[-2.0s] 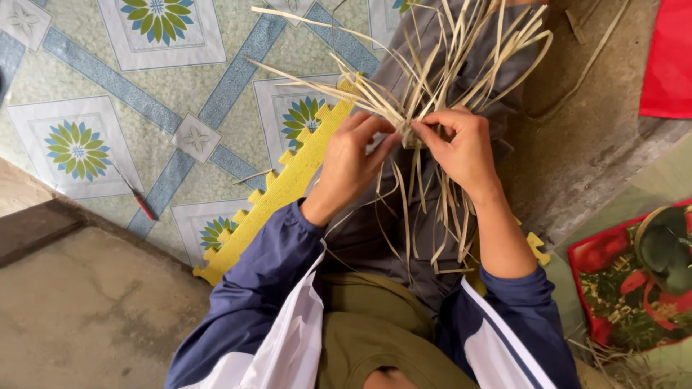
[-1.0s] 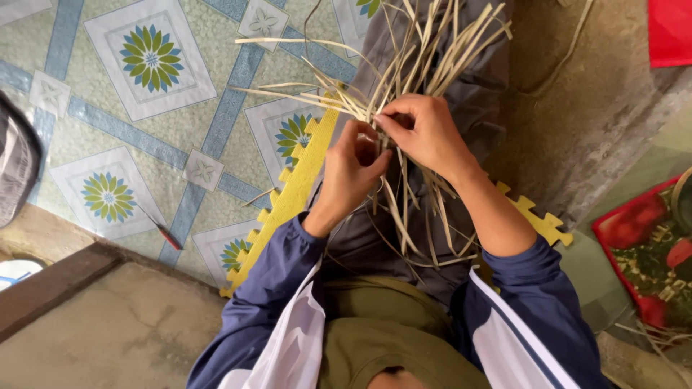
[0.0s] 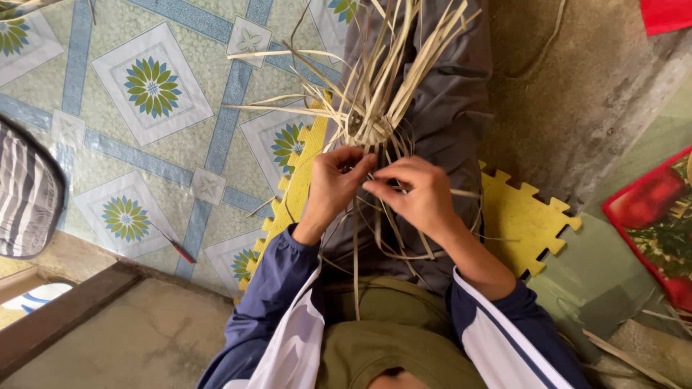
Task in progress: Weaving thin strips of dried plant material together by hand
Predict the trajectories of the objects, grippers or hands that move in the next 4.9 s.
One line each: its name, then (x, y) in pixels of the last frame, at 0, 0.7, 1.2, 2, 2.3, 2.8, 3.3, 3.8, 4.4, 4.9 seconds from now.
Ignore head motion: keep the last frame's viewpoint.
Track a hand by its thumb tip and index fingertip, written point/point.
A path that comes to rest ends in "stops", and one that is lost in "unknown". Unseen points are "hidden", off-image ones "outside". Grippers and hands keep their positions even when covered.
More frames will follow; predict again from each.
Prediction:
partly woven bundle of dried plant strips: (371, 130) (365, 131) (370, 119) (373, 121) (375, 123) (374, 121) (380, 123) (389, 116) (391, 125) (381, 120)
left hand: (376, 157)/(372, 158) (373, 157)/(368, 155) (365, 144)/(360, 149) (379, 152)/(372, 150) (382, 162)/(374, 166) (381, 176)/(378, 178) (361, 180)/(361, 183) (344, 156)/(342, 141) (368, 134)/(371, 126) (363, 135)/(369, 135)
right hand: (369, 181)/(375, 177) (384, 158)/(383, 155) (371, 164)/(371, 162) (386, 146)/(387, 144) (383, 147)/(384, 151) (381, 139)/(381, 151) (364, 155)/(359, 159) (380, 143)/(370, 142) (377, 151)/(365, 153) (400, 173)/(399, 149)

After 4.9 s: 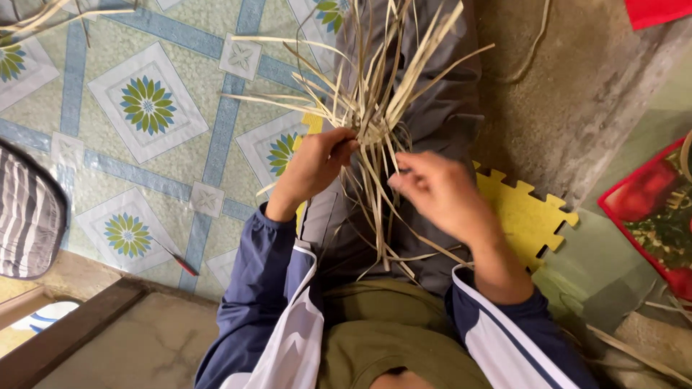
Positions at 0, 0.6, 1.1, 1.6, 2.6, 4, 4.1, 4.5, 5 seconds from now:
partly woven bundle of dried plant strips: (372, 130) (382, 133) (384, 129) (381, 124) (393, 124) (387, 126) (384, 125) (374, 134) (379, 127)
left hand: (354, 145)/(361, 145) (368, 135)/(373, 143) (368, 126)/(370, 136) (369, 130)/(373, 128) (382, 126)/(377, 134) (412, 108)/(388, 100) (429, 87)/(411, 87) (325, 127)/(321, 109) (372, 143)/(360, 144)
right hand: (393, 181)/(390, 158) (396, 155)/(388, 141) (411, 129)/(402, 121) (392, 127)/(397, 120) (411, 124)/(406, 114) (386, 132)/(394, 129) (388, 134)/(402, 131) (383, 140)/(391, 136) (395, 153)/(385, 135)

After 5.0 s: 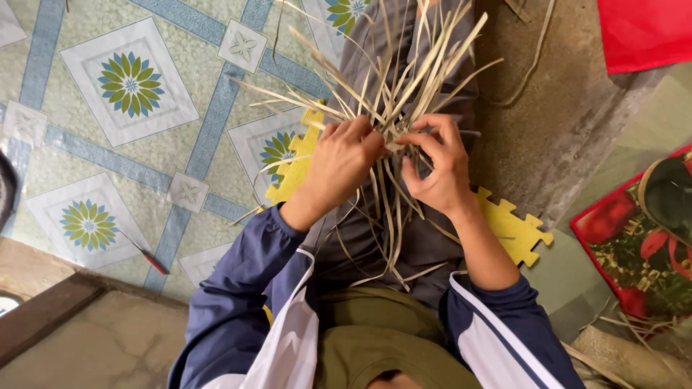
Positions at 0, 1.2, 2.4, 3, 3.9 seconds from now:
right hand: (404, 161)/(398, 143) (383, 144)/(398, 130) (386, 138)/(395, 134) (376, 165)/(378, 163) (381, 146)/(393, 148)

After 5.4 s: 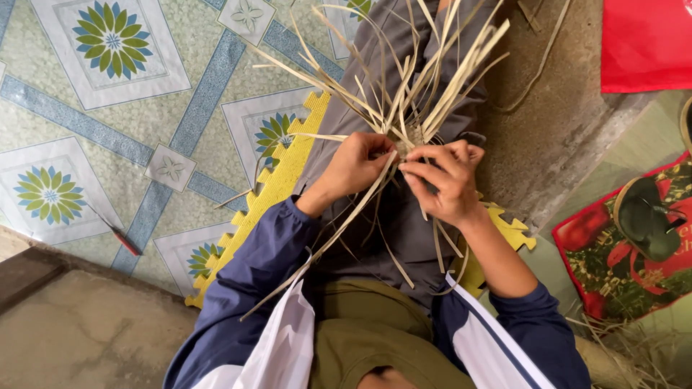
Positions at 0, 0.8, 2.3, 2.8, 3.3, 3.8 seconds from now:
left hand: (399, 156)/(398, 158) (397, 163)/(397, 160) (409, 170)/(402, 151) (392, 148)/(389, 148) (388, 147)/(385, 152) (385, 144)/(381, 149)
right hand: (402, 174)/(401, 171) (394, 157)/(392, 142) (397, 155)/(401, 154) (403, 163)/(410, 151) (393, 166)/(393, 158) (392, 149)/(387, 151)

